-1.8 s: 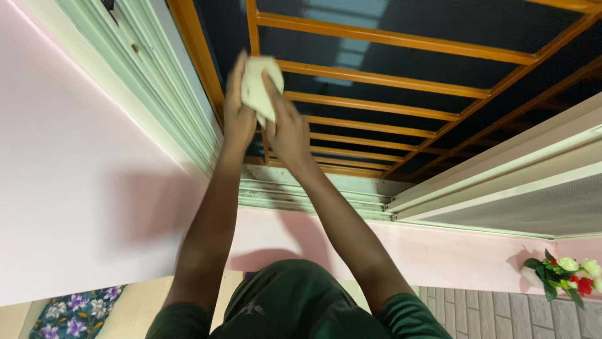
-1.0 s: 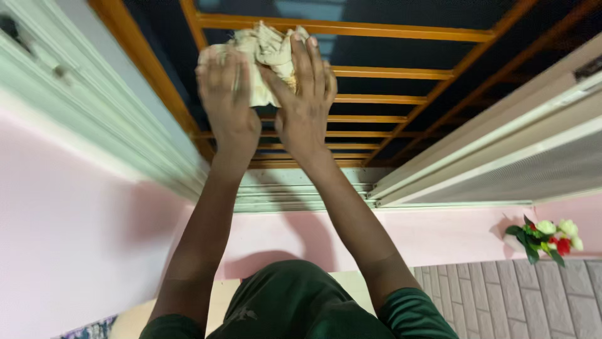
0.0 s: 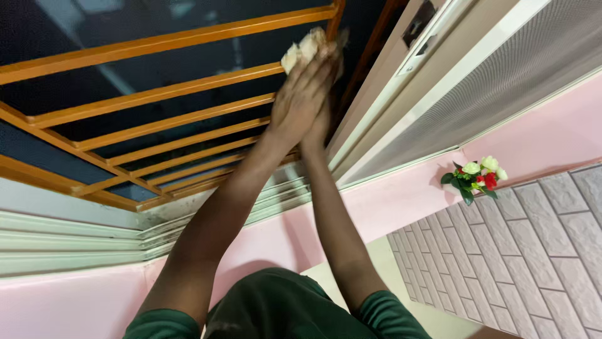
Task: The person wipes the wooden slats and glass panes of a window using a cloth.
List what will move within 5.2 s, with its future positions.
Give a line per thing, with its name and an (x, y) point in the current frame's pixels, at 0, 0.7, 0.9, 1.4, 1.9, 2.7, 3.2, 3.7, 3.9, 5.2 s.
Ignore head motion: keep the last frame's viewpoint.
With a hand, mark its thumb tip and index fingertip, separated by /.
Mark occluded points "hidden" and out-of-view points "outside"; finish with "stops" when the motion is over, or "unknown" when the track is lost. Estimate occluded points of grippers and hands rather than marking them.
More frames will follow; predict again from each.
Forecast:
cream cloth: (310, 52) (304, 106) (281, 120) (139, 152) (202, 151) (154, 166) (219, 151) (240, 151) (190, 164) (179, 183)
left hand: (318, 89)/(327, 72) (281, 132)/(294, 110) (273, 147)/(280, 123) (136, 184)/(132, 156) (199, 174)/(198, 151) (151, 196)/(153, 176) (216, 173)/(219, 157) (226, 169)/(237, 150) (181, 182)/(188, 163) (175, 200)/(172, 181)
right hand: (305, 95)/(315, 77) (294, 131)/(295, 107) (284, 145)/(285, 119) (168, 171)/(147, 154) (219, 172)/(211, 156) (186, 186)/(167, 175) (244, 171)/(228, 158) (257, 167)/(248, 151) (217, 170)/(198, 158) (195, 209)/(179, 180)

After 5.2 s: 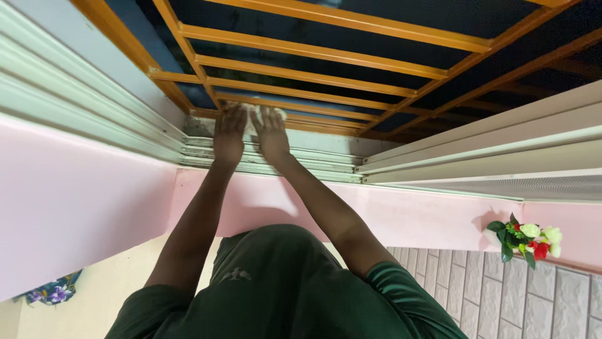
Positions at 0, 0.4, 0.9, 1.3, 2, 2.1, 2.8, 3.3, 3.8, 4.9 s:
cream cloth: (251, 115) (275, 106) (341, 120) (242, 112) (356, 101) (351, 98) (241, 72) (371, 92) (251, 74) (354, 67)
left hand: (240, 128)/(246, 109) (257, 123)/(267, 99) (320, 125)/(336, 107) (228, 127)/(235, 106) (351, 113)/(364, 89) (352, 112)/(364, 91) (239, 86)/(234, 64) (364, 107)/(382, 78) (235, 90)/(251, 63) (319, 82)/(348, 56)
right hand: (255, 145)/(253, 111) (295, 129)/(276, 107) (351, 134)/(353, 106) (265, 132)/(247, 108) (362, 121)/(376, 92) (361, 114)/(373, 88) (257, 94)/(237, 68) (378, 102)/(391, 78) (272, 100)/(255, 64) (358, 95)/(365, 54)

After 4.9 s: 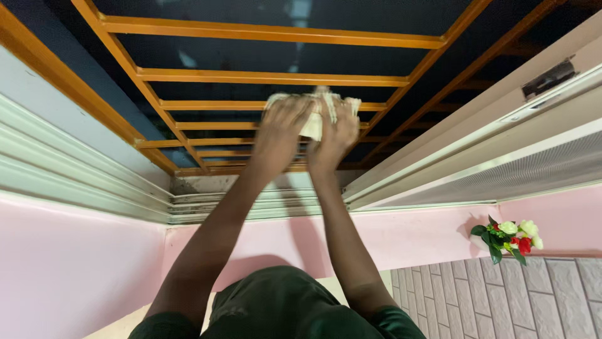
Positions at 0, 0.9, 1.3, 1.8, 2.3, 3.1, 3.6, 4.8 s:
cream cloth: (316, 111) (345, 93) (347, 92) (203, 97) (182, 85) (195, 119) (207, 153) (409, 101)
left hand: (287, 127)/(309, 103) (335, 103)/(343, 75) (320, 103)/(343, 76) (174, 130)/(187, 89) (174, 96)/(151, 63) (188, 121)/(176, 93) (196, 160)/(190, 135) (395, 113)/(422, 96)
right hand: (324, 134)/(324, 100) (352, 111)/(353, 84) (353, 114)/(359, 82) (233, 119)/(198, 90) (209, 118)/(172, 94) (214, 144)/(188, 117) (223, 170)/(206, 148) (406, 108)/(434, 90)

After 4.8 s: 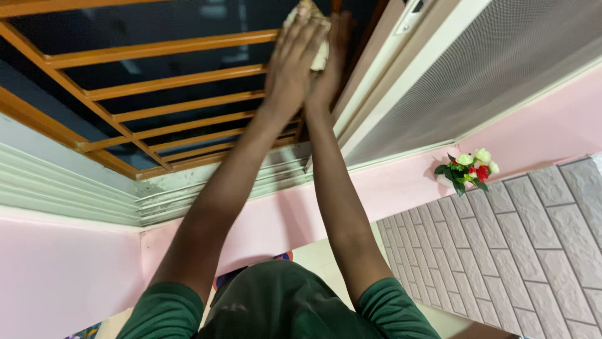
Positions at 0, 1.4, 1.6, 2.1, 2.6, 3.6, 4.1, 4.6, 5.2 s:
cream cloth: (312, 38) (269, 35) (202, 45) (115, 57) (255, 64) (413, 39) (342, 111) (371, 87) (345, 127)
white-framed dark sliding window pane: (376, 66) (376, 66) (376, 66) (376, 66) (376, 66) (376, 66) (376, 66) (376, 66) (366, 78)
left hand: (305, 55)/(321, 28) (248, 51)/(252, 17) (176, 66)/(182, 28) (106, 97)/(95, 59) (235, 82)/(241, 55) (385, 44)/outside (337, 114)/(331, 88) (368, 91)/(361, 62) (339, 133)/(337, 108)
right hand: (312, 47)/(333, 20) (274, 52)/(269, 7) (221, 61)/(202, 18) (147, 92)/(106, 60) (277, 95)/(256, 58) (406, 67)/(422, 47) (344, 129)/(344, 112) (372, 109)/(375, 91) (346, 152)/(349, 130)

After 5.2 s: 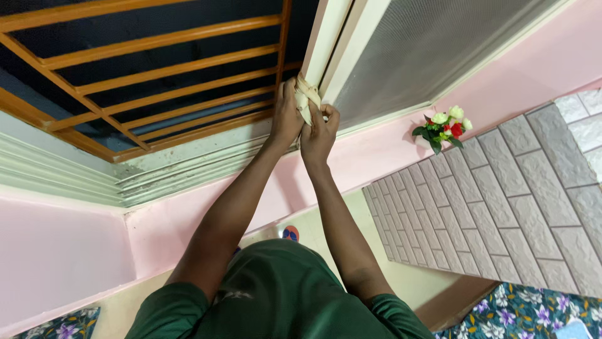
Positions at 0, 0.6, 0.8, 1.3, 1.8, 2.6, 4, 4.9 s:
cream cloth: (307, 97) (231, 130) (211, 140) (72, 174) (9, 201) outside outside (186, 24)
white-framed dark sliding window pane: (325, 42) (299, 39) (277, 30) (103, 55) (49, 91) (12, 19) stops
left hand: (303, 104)/(296, 77) (222, 145)/(211, 114) (196, 152)/(188, 128) (66, 208)/(41, 169) (13, 238)/outside outside outside (188, 54)/outside
right hand: (311, 123)/(311, 100) (257, 149)/(247, 135) (230, 154)/(220, 144) (107, 192)/(86, 179) (49, 221)/(34, 207) (32, 141)/outside outside (202, 50)/outside

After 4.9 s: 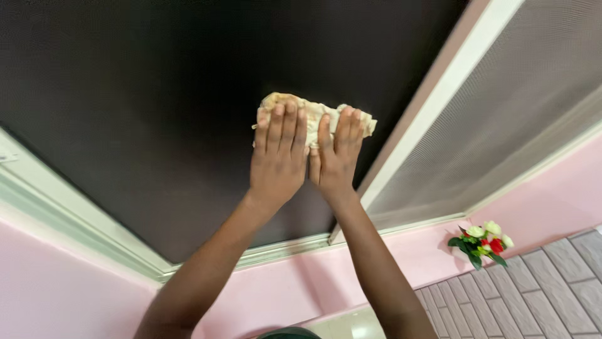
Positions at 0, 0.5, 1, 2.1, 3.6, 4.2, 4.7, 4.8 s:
cream cloth: (313, 121) (344, 90) (301, 107) (127, 157) (198, 206) (251, 233) (300, 228) (285, 231)
left hand: (309, 139)/(300, 101) (348, 125)/(351, 87) (286, 132)/(285, 102) (126, 183)/(91, 153) (199, 225)/(191, 210) (247, 254)/(242, 235) (287, 242)/(296, 224) (267, 251)/(278, 230)
right hand: (318, 137)/(325, 104) (343, 119)/(377, 91) (300, 135)/(321, 102) (135, 180)/(122, 151) (209, 217)/(196, 212) (264, 238)/(252, 230) (313, 236)/(313, 221) (297, 235)/(297, 224)

